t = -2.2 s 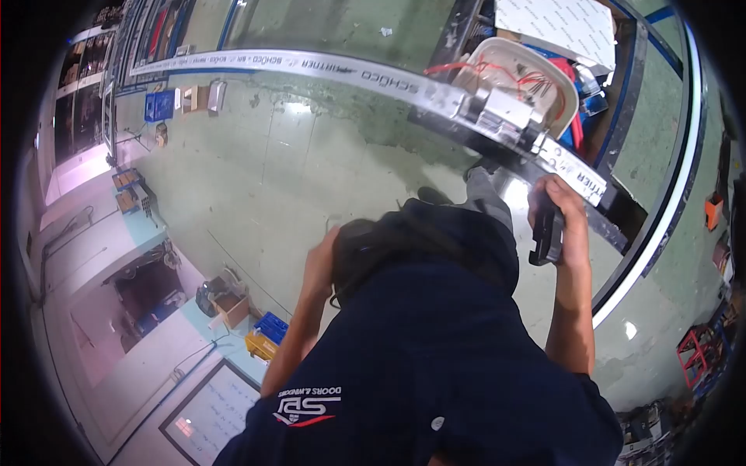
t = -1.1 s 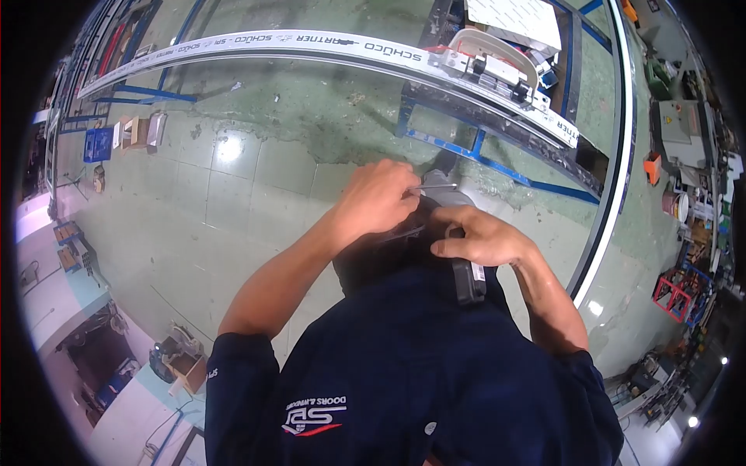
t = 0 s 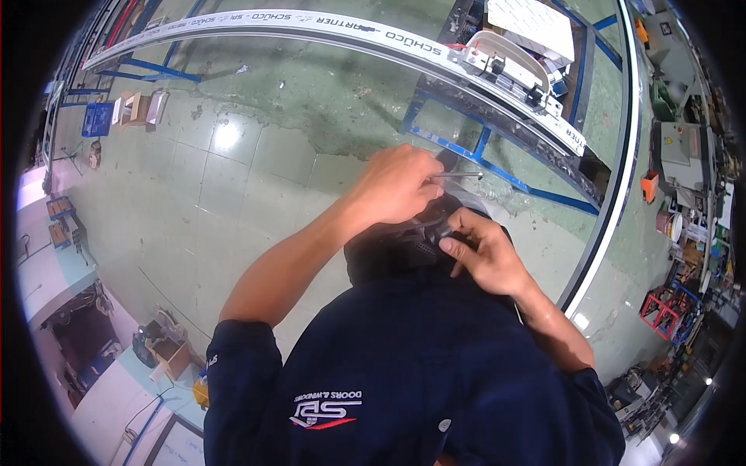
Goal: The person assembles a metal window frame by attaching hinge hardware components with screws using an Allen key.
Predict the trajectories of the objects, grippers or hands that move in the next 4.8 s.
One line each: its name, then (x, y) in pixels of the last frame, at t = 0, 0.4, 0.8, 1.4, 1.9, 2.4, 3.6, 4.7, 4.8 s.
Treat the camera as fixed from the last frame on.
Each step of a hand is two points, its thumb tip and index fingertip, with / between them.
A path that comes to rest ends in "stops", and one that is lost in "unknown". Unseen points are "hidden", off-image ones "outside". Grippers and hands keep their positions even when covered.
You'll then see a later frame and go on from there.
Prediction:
silver Allen key: (452, 175) (449, 181) (449, 193) (340, 262) (364, 259) (362, 286) (435, 138) (481, 41) (479, 42)
black hex key holder: (455, 241) (424, 251) (414, 244) hidden hidden hidden hidden hidden hidden
left hand: (435, 190)/(426, 183) (431, 198)/(423, 192) (434, 207)/(427, 199) (363, 283)/(358, 275) (378, 280)/(366, 268) (359, 297)/(351, 292) (438, 144)/(449, 148) (479, 56)/(472, 59) (479, 57)/(472, 61)
right hand: (438, 244)/(440, 238) (444, 261)/(442, 263) (432, 247)/(442, 245) (383, 288)/(400, 280) (384, 271)/(389, 255) (461, 244)/(469, 243) (486, 139)/(481, 148) (485, 24)/(481, 29) (483, 25)/(479, 31)

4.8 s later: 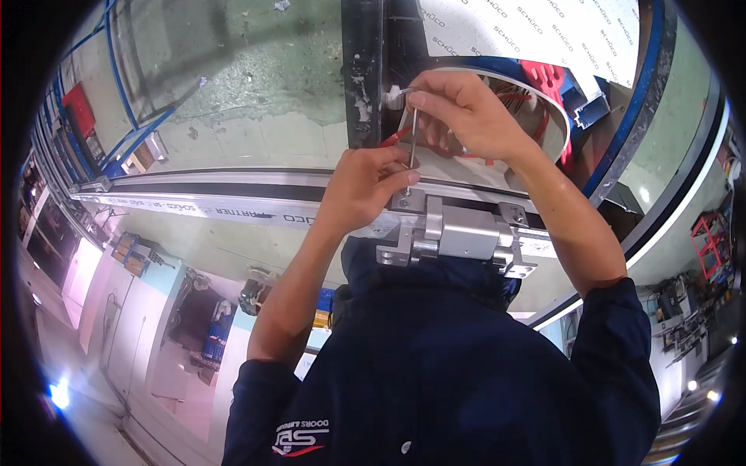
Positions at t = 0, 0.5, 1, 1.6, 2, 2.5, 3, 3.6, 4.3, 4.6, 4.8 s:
left hand: (415, 178)/(410, 171) (412, 180)/(405, 180) (417, 160)/(414, 149) (421, 155)/(419, 144) (423, 157)/(420, 149) (421, 157)/(418, 148) (421, 163)/(415, 161) (422, 163)/(419, 161) (417, 162)/(417, 169) (417, 166)/(417, 174) (415, 169)/(415, 177)
right hand: (410, 100)/(407, 110) (406, 100)/(428, 107) (386, 99)/(413, 112) (411, 91)/(419, 117) (400, 124)/(419, 138) (398, 130)/(405, 141) (407, 96)/(434, 105) (379, 93)/(409, 110) (390, 107)/(425, 109) (396, 101)/(412, 122) (378, 89)/(415, 100)

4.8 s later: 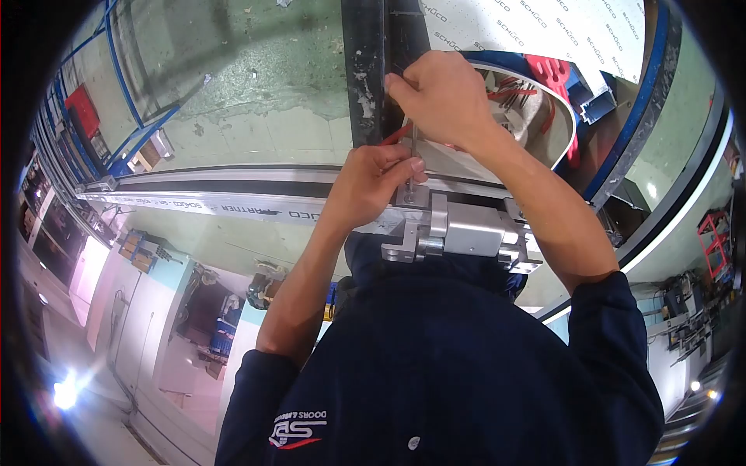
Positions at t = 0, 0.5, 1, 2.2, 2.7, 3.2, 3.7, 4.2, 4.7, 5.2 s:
silver Allen key: (414, 140) (414, 136) (414, 134) (415, 131) (415, 134) (416, 142) (415, 138) (416, 139) (414, 126) (558, 160)
left hand: (419, 165)/(419, 172) (419, 164)/(418, 182) (419, 160)/(421, 177) (417, 162)/(419, 169) (416, 168)/(419, 172) (419, 171)/(419, 168) (418, 171)/(421, 174) (417, 169)/(421, 178) (420, 153)/(425, 159) (543, 189)/(533, 185)
right hand: (381, 85)/(418, 96) (411, 104)/(384, 96) (407, 107)/(423, 107) (409, 98)/(445, 110) (418, 96)/(420, 109) (403, 114)/(436, 117) (403, 98)/(397, 93) (403, 117)/(426, 113) (407, 84)/(424, 89) (577, 131)/(569, 132)

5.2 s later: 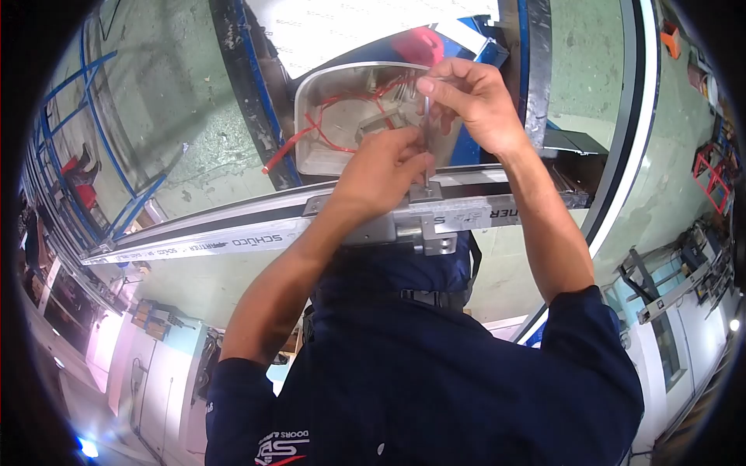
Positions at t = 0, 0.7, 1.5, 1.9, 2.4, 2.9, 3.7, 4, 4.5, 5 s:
silver Allen key: (427, 122) (423, 123) (421, 123) (426, 125) (424, 124) (423, 137) (405, 107) (415, 118) (422, 144) (426, 129)
left hand: (429, 158)/(422, 159) (437, 152)/(432, 157) (434, 142)/(430, 149) (441, 140)/(440, 143) (442, 141)/(441, 141) (433, 145)/(428, 146) (429, 143)/(423, 150) (431, 147)/(429, 156) (432, 143)/(431, 147) (443, 142)/(444, 146)
right hand: (419, 83)/(422, 90) (410, 82)/(410, 107) (402, 84)/(421, 100) (411, 80)/(420, 104) (409, 83)/(426, 102) (399, 86)/(409, 118) (399, 91)/(443, 96) (405, 97)/(429, 112) (400, 94)/(424, 110) (404, 92)/(409, 111)

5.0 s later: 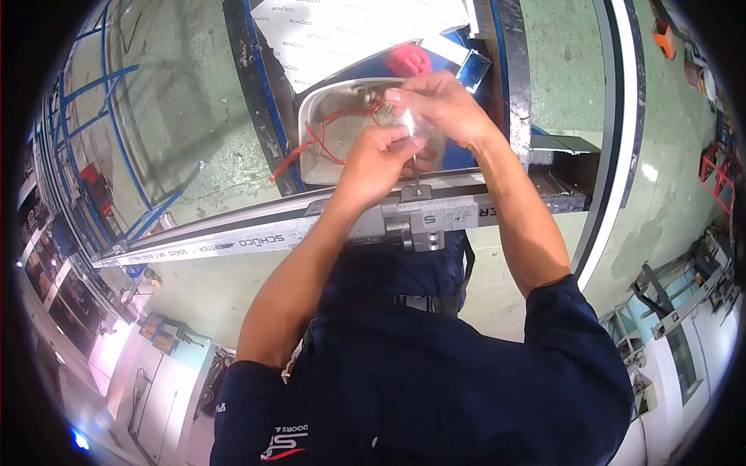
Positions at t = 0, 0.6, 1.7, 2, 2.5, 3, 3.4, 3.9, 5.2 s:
silver Allen key: (410, 130) (408, 132) (410, 141) (412, 135) (409, 136) (412, 141) (410, 135) (407, 135) (416, 155)
left hand: (427, 142)/(429, 147) (427, 146)/(424, 146) (420, 146)/(417, 145) (425, 143)/(424, 145) (423, 143)/(425, 149) (426, 147)/(428, 152) (425, 145)/(426, 153) (422, 142)/(424, 155) (387, 163)/(390, 159)
right hand: (386, 97)/(394, 116) (390, 94)/(414, 110) (374, 102)/(395, 104) (378, 99)/(389, 113) (387, 105)/(408, 116) (380, 96)/(405, 101) (390, 100)/(414, 114) (410, 80)/(375, 106) (423, 169)/(420, 163)

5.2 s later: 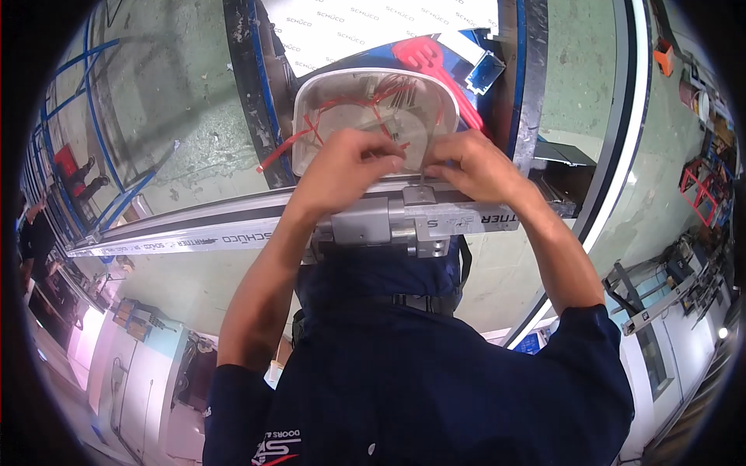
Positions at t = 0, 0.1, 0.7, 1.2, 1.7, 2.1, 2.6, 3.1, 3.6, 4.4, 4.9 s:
silver Allen key: (424, 157) (421, 159) (420, 170) (456, 183) (411, 196) (452, 164) (455, 172) (458, 177) (421, 203) (458, 168) (458, 166)
left hand: (395, 164)/(396, 159) (409, 172)/(408, 165) (417, 189)/(411, 180) (415, 187)/(418, 175) (410, 181)/(421, 176) (413, 179)/(414, 175) (418, 182)/(412, 178) (419, 184)/(412, 182) (414, 184)/(420, 182) (419, 183)/(406, 180) (421, 183)/(406, 182)
right hand: (430, 172)/(427, 166) (429, 177)/(427, 171) (430, 183)/(429, 177) (499, 196)/(498, 183) (374, 249)/(401, 236) (489, 161)/(487, 158) (496, 174)/(495, 168) (496, 183)/(497, 178) (419, 247)/(422, 238) (501, 161)/(502, 160) (499, 164)/(501, 158)

